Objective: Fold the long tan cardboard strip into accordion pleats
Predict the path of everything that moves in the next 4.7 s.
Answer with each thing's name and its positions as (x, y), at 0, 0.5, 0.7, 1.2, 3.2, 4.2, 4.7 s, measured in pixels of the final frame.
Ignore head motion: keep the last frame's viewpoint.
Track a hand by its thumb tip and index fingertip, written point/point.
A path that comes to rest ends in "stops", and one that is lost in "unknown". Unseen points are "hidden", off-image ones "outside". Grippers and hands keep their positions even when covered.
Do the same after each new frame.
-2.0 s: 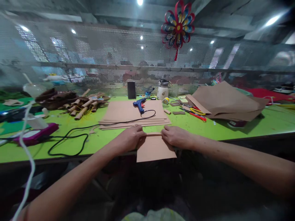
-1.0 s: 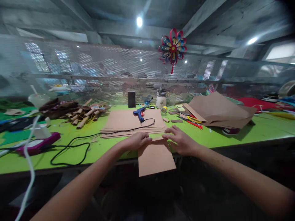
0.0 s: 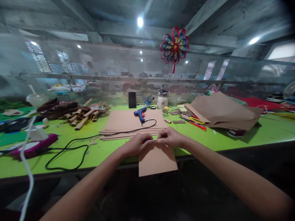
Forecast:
left hand: (154, 142)/(152, 146) (152, 143)/(152, 144) (154, 142)/(153, 143) (152, 139)/(154, 141) (143, 125)/(147, 130) (152, 143)/(153, 144) (151, 142)/(151, 144)
right hand: (156, 143)/(159, 144) (160, 140)/(161, 143) (160, 139)/(160, 142) (158, 137)/(161, 141) (163, 139)/(163, 140) (157, 144)/(157, 144) (159, 144)/(160, 143)

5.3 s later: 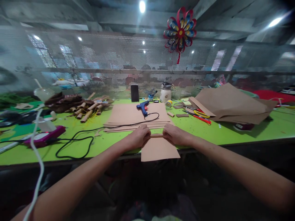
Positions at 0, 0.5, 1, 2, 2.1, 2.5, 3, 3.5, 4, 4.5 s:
tan cardboard strip: (159, 149) (159, 149) (159, 149) (159, 149) (159, 150) (159, 149) (159, 148) (161, 149) (162, 155) (163, 158)
left hand: (150, 136)/(149, 138) (150, 136)/(149, 138) (148, 137)/(147, 140) (146, 143)/(149, 143) (147, 141)/(147, 143) (155, 137)/(152, 137) (154, 138)/(150, 139) (155, 137)/(151, 138) (160, 139)/(156, 142) (154, 142)/(151, 146)
right hand: (164, 136)/(165, 137) (164, 137)/(166, 137) (167, 137)/(167, 138) (167, 142)/(169, 141) (167, 142)/(169, 141) (171, 143)/(169, 141) (169, 136)/(166, 134) (160, 136)/(159, 137) (160, 139)/(162, 140) (162, 142)/(163, 144)

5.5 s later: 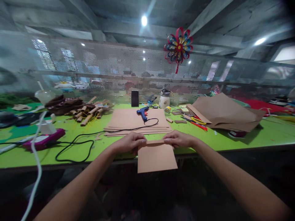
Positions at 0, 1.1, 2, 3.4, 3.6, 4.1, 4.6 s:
tan cardboard strip: (156, 157) (166, 153) (160, 157) stops
left hand: (147, 142)/(146, 146) (158, 153)/(162, 155) (154, 143)/(154, 145) (155, 144)/(153, 146) (155, 145)/(153, 147) (153, 145)/(153, 147) (153, 148)/(154, 149)
right hand: (166, 142)/(164, 146) (171, 139)/(170, 140) (159, 144)/(158, 144) (162, 145)/(162, 146) (162, 145)/(163, 146) (167, 145)/(166, 146) (171, 145)/(171, 147)

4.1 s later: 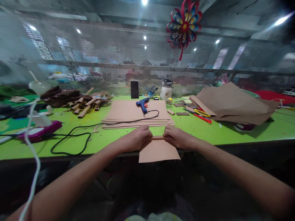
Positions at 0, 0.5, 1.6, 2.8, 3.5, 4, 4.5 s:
tan cardboard strip: (159, 150) (159, 150) (158, 151) (155, 153) (154, 159) (153, 158) (149, 149)
left hand: (151, 138)/(151, 141) (150, 141)/(152, 142) (153, 141)/(151, 144) (153, 141)/(155, 140) (146, 141)/(145, 146) (142, 140)/(139, 147) (139, 134)/(136, 139)
right hand: (166, 138)/(166, 139) (171, 138)/(170, 140) (174, 145)/(170, 146) (163, 139)/(161, 141) (156, 146)/(156, 149) (160, 144)/(163, 148) (163, 140)/(164, 144)

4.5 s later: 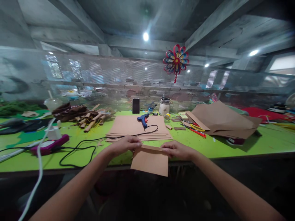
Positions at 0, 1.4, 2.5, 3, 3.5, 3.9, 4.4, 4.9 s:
tan cardboard strip: (151, 160) (150, 150) (158, 160) stops
left hand: (143, 146)/(139, 151) (157, 148)/(165, 150) (154, 149)/(152, 150) (157, 149)/(153, 151) (156, 150)/(153, 149) (153, 149)/(153, 151) (149, 149)/(150, 152) (149, 148)/(152, 149)
right hand: (163, 151)/(164, 156) (161, 144)/(158, 145) (157, 151)/(157, 150) (157, 151)/(157, 149) (159, 151)/(159, 150) (160, 151)/(159, 150) (165, 150)/(164, 150) (169, 149)/(168, 151)

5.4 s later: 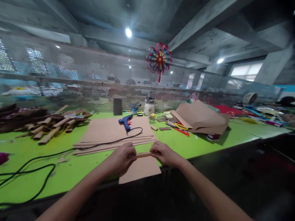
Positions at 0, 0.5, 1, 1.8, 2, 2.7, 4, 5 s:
right hand: (153, 155)/(153, 155) (154, 156)/(154, 155) (140, 156)/(143, 156) (140, 157)/(144, 157) (140, 157)/(143, 157) (145, 156)/(146, 159) (158, 158)/(155, 161) (156, 159)/(154, 161)

